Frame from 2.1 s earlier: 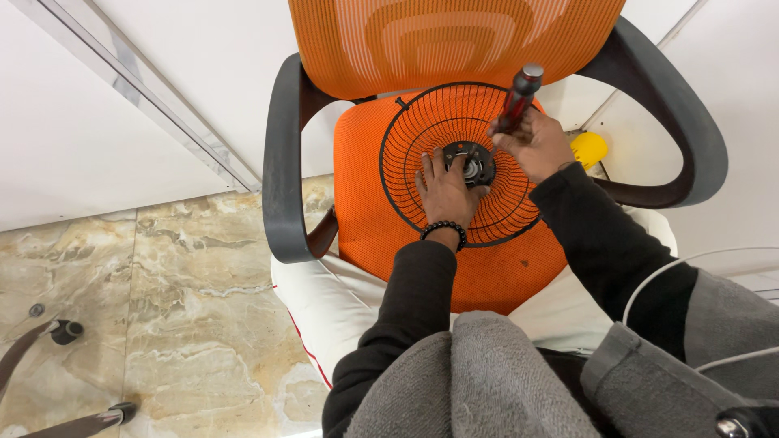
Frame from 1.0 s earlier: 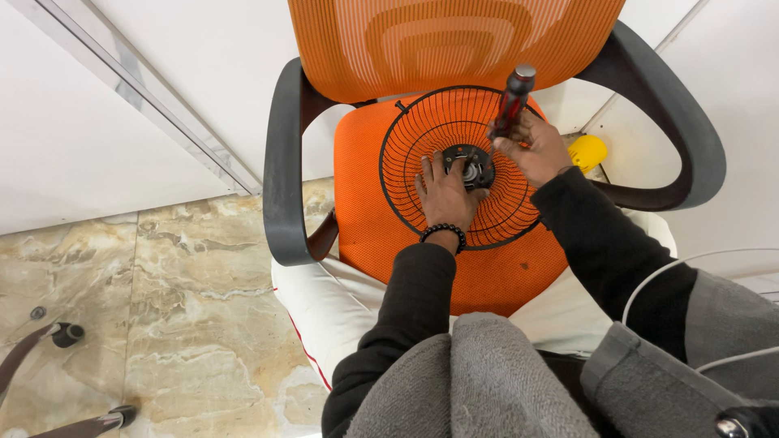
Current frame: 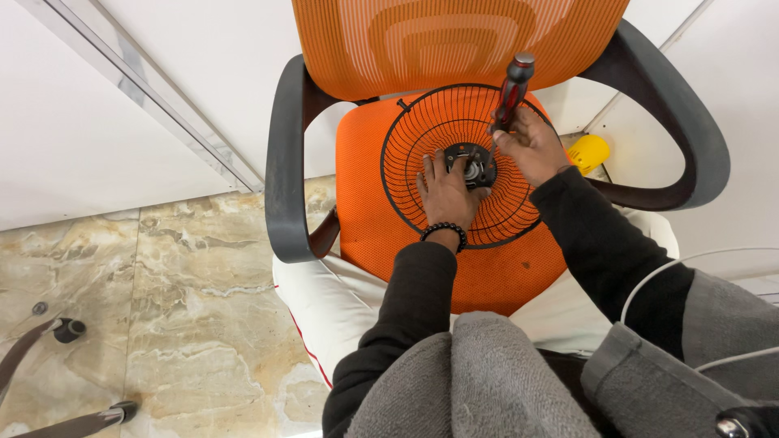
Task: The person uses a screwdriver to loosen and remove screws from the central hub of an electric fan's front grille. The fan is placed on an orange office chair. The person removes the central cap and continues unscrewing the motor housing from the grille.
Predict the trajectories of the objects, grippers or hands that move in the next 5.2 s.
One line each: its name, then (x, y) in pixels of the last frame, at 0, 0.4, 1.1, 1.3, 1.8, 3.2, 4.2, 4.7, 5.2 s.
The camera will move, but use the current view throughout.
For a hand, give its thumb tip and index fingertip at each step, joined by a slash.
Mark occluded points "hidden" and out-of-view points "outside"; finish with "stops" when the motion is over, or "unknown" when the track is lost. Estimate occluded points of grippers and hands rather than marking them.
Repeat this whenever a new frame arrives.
red and black screwdriver: (505, 111) (504, 115) (521, 114) (521, 117) (507, 114) (515, 118) (515, 116) (516, 115) (498, 110)
left hand: (488, 193)/(463, 157) (488, 195)/(463, 157) (489, 194)/(464, 157) (489, 195)/(463, 157) (488, 196)/(464, 156) (488, 194)/(463, 156) (488, 194)/(462, 157) (488, 194)/(463, 157) (459, 202)/(449, 152)
right hand: (493, 136)/(497, 115) (494, 141)/(495, 118) (499, 137)/(503, 119) (500, 139)/(512, 119) (493, 141)/(495, 121) (495, 140)/(497, 129) (498, 140)/(503, 121) (496, 139)/(514, 108) (478, 137)/(486, 116)

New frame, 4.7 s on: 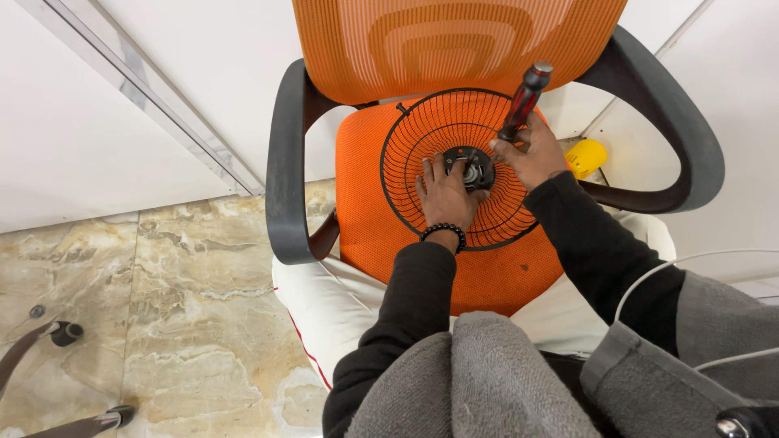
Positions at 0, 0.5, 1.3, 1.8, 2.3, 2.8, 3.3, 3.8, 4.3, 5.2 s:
red and black screwdriver: (515, 119) (497, 114) (484, 121) (468, 123) (477, 121) (473, 119) (467, 119) (470, 118) (474, 118) (472, 125)
left hand: (487, 196)/(462, 159) (458, 205)/(448, 155) stops
right hand: (495, 142)/(512, 112) (478, 140)/(486, 119) (463, 148)/(476, 124) (466, 140)/(463, 127) (461, 139)/(477, 121) (456, 139)/(475, 113) (457, 140)/(464, 120) (459, 142)/(466, 118) (460, 143)/(463, 123) (456, 150)/(456, 132)

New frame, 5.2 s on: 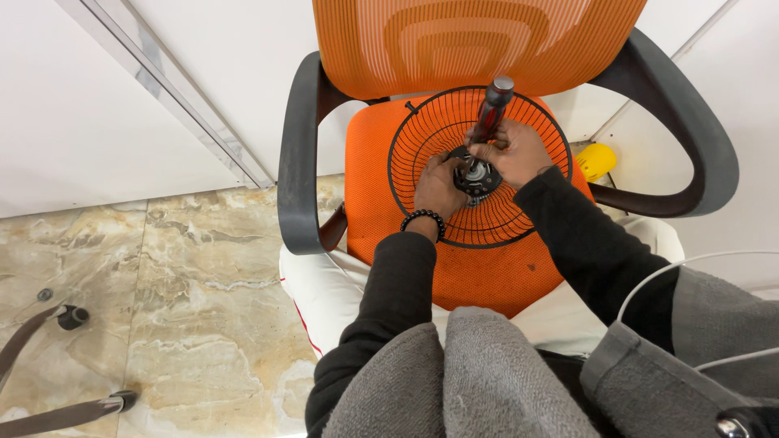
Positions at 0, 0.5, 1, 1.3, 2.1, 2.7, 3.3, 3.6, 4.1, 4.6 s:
red and black screwdriver: (486, 125) (479, 124) (479, 125) (496, 127) (469, 127) (481, 128) (597, 124) (583, 175) (532, 193) (589, 148)
black wire fan grille with motor: (478, 168) (479, 168) (477, 168) (478, 168) (477, 169) (478, 169) (477, 168) (476, 168) (474, 163) (501, 147)
left hand: (463, 202)/(464, 166) (462, 202)/(461, 162) (463, 201)/(463, 166) (463, 202)/(462, 166) (462, 200)/(461, 163) (463, 202)/(465, 166) (478, 177)/(461, 158) (477, 161)/(471, 160) (461, 142)/(461, 146) (465, 142)/(483, 146)
right hand: (469, 149)/(470, 132) (467, 149)/(465, 132) (458, 149)/(474, 127) (467, 149)/(483, 136) (457, 152)/(456, 142) (468, 152)/(465, 142) (592, 121)/(582, 136) (580, 174)/(570, 186) (528, 198)/(515, 205) (558, 144)/(569, 147)

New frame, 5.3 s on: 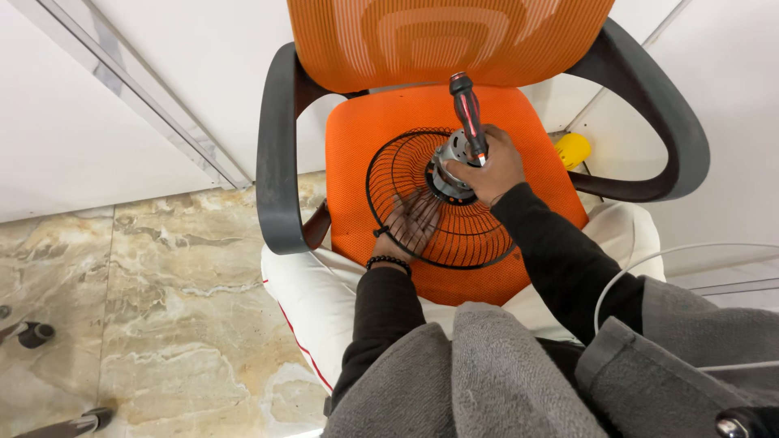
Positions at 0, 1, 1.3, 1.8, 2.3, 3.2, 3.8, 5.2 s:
red and black screwdriver: (475, 134) (464, 160) (466, 157) (542, 111) (542, 88) (507, 97) (507, 88) (507, 101)
left hand: (382, 188)/(405, 181) (409, 183)/(379, 167) (410, 182)/(382, 165) (442, 132)/(440, 131) (488, 165)/(476, 144) (488, 158)/(483, 155) (480, 158)/(488, 154) (487, 163)/(488, 157)
right hand: (447, 166)/(468, 150) (441, 191)/(465, 176) (445, 189)/(461, 172) (536, 104)/(521, 123) (519, 78)/(528, 105) (478, 91)/(492, 102) (489, 56)/(499, 66) (488, 47)/(502, 69)

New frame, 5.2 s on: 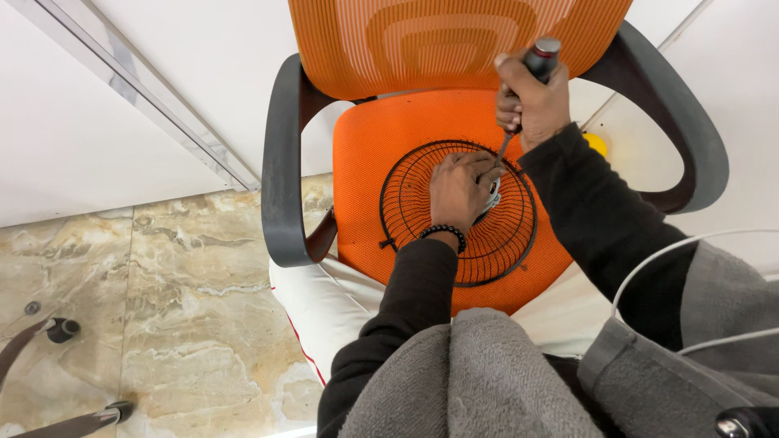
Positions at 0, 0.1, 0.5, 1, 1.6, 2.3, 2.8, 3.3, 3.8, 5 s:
red and black screwdriver: (517, 109) (514, 100) (514, 101) (526, 95) (512, 105) (514, 108) (513, 93) (525, 106) (517, 104) (518, 91)
right hand: (498, 57)/(512, 78) (502, 57)/(517, 60) (496, 61)/(509, 71) (518, 59)/(526, 59) (488, 75)/(498, 76) (497, 57)/(504, 68) (497, 61)/(508, 65) (513, 59)/(525, 67) (499, 58)/(511, 67) (511, 47)/(520, 39)

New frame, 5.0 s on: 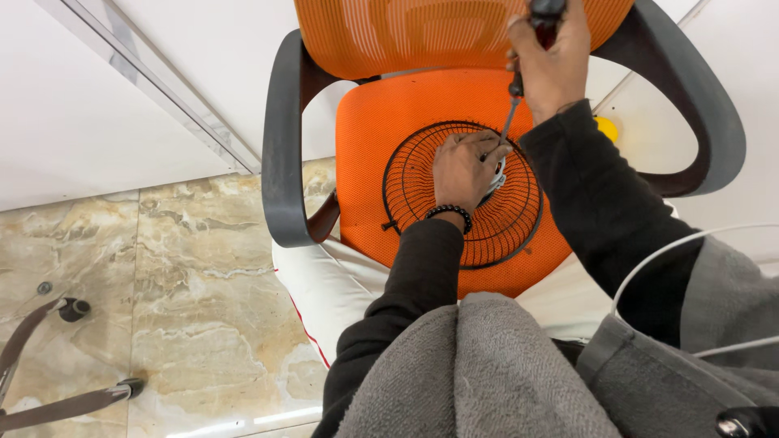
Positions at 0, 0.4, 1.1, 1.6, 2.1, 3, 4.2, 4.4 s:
red and black screwdriver: (523, 71) (521, 74) (524, 75) (528, 96) (530, 70) (527, 96) (538, 57) (518, 64)
left hand: (508, 150)/(502, 146) (509, 148)/(502, 145) (506, 149)/(502, 145) (505, 151)/(499, 147) (507, 152)/(501, 147) (506, 153)/(500, 149) (496, 163)/(481, 132) (498, 156)/(480, 134)
right hand: (516, 22)/(526, 14) (516, 32)/(532, 8) (513, 30)/(525, 10) (507, 48)/(512, 56) (521, 32)/(528, 26) (504, 42)/(508, 44) (515, 40)/(520, 72) (491, 54)/(501, 85)

